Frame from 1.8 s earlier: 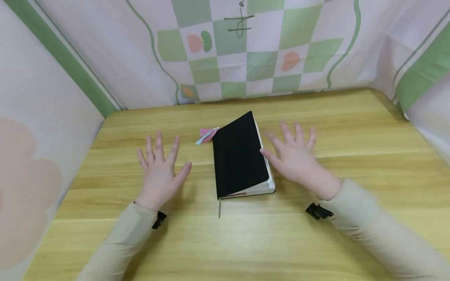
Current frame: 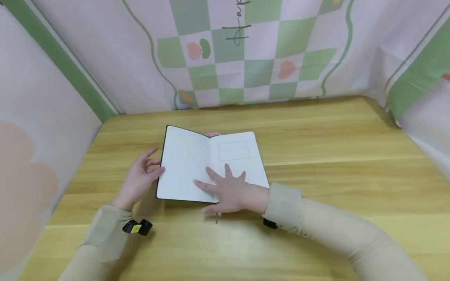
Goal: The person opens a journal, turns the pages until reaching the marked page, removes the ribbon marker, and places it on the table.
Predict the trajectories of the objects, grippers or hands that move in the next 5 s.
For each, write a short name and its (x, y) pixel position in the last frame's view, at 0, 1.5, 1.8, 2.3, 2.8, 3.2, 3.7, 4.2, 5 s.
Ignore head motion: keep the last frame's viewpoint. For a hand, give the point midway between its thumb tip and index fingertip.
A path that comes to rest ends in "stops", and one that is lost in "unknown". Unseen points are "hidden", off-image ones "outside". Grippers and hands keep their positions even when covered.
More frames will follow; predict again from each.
right hand: (207, 196) (243, 147) (245, 148) (247, 149) (247, 147) (248, 147) (248, 148) (249, 148) (257, 140)

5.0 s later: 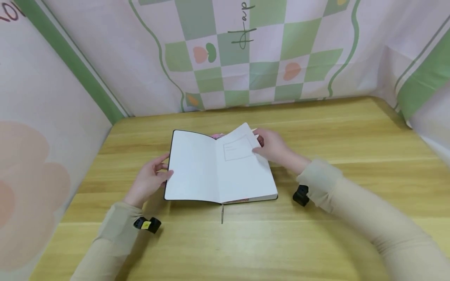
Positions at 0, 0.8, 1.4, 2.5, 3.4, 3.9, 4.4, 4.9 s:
right hand: (262, 142) (259, 135) (220, 163) (240, 162) (251, 145) (256, 145) (247, 132) (219, 161)

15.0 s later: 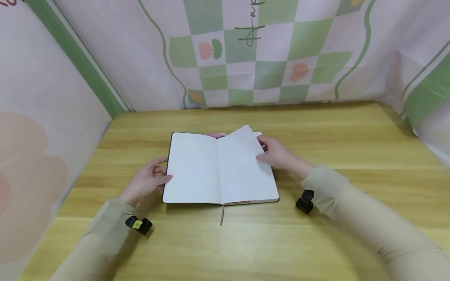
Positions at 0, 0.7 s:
right hand: (265, 148) (252, 134)

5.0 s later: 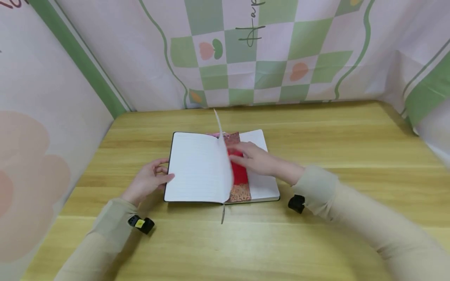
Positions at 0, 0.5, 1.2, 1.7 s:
right hand: (236, 152) (217, 176) (232, 148) (253, 145)

